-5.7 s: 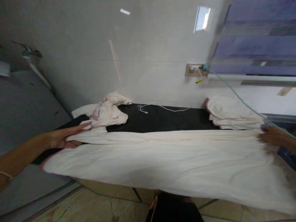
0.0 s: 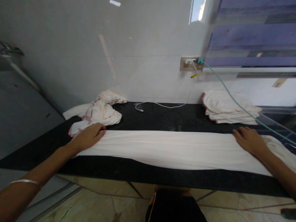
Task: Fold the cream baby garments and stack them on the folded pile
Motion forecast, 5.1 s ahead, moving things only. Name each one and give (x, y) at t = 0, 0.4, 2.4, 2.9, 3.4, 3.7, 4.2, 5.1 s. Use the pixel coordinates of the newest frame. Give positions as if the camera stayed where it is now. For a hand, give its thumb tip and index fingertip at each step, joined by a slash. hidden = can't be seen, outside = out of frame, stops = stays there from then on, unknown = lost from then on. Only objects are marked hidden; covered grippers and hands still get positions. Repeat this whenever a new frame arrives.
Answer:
cream baby garment with pink trim: (176, 149) (176, 151) (165, 147) (165, 146) (157, 146) (149, 146) (150, 149) (151, 150)
left hand: (105, 133)/(105, 131) (181, 132)/(186, 123) (214, 146)/(215, 137) (216, 146)/(216, 134) (199, 153)/(200, 141) (190, 150)/(193, 139) (156, 139)/(157, 133) (156, 140)/(159, 140)
right hand: (233, 132)/(237, 136) (233, 131)/(234, 132) (279, 152)/(265, 139) unknown

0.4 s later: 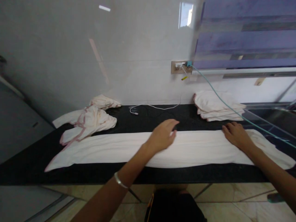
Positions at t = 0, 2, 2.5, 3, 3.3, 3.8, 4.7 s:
cream baby garment with pink trim: (171, 151) (160, 148) (160, 147) (152, 148) (144, 149) (145, 151) (146, 152)
left hand: (174, 132)/(178, 124) (205, 143)/(205, 135) (206, 142)/(206, 132) (191, 150)/(192, 140) (184, 149)/(186, 138) (151, 141)/(152, 135) (150, 142)/(153, 141)
right hand: (222, 128)/(223, 129) (259, 144)/(248, 133) unknown

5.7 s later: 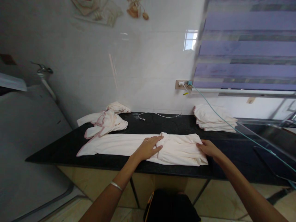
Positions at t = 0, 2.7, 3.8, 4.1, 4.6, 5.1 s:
cream baby garment with pink trim: (155, 149) (173, 156) (173, 155) (169, 155) (176, 155) (189, 155)
right hand: (196, 145)/(198, 147) (159, 153)/(163, 141) (185, 148)/(184, 141) (185, 148)/(184, 141) (185, 147)/(185, 142) (192, 146)/(191, 138)

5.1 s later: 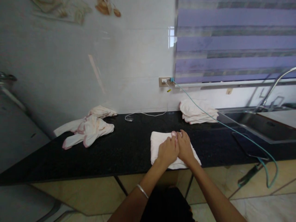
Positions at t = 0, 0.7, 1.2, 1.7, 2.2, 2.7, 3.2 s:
cream baby garment with pink trim: (173, 150) (170, 151) (168, 151) (172, 150) (170, 150) (172, 152) (187, 132)
left hand: (177, 141)/(174, 134) (165, 142)/(164, 133) (158, 143)/(157, 135) (166, 155)/(166, 143) (150, 141)/(150, 143) (157, 146)/(150, 149) (176, 125)/(172, 125)
right hand: (176, 141)/(174, 133) (171, 138)/(169, 127) (180, 145)/(179, 134) (168, 151)/(165, 144) (186, 144)/(194, 135) (182, 144)/(183, 146) (197, 123)/(198, 122)

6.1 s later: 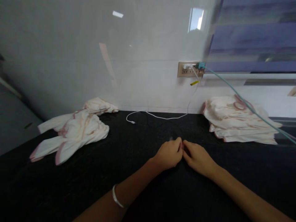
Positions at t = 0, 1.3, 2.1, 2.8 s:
left hand: (181, 148)/(181, 151) (183, 149)/(182, 151) (175, 147)/(171, 149) (121, 130)/(114, 127)

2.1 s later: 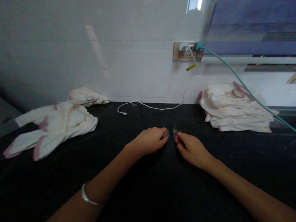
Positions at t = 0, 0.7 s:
left hand: (168, 138)/(164, 140) (110, 122)/(103, 119)

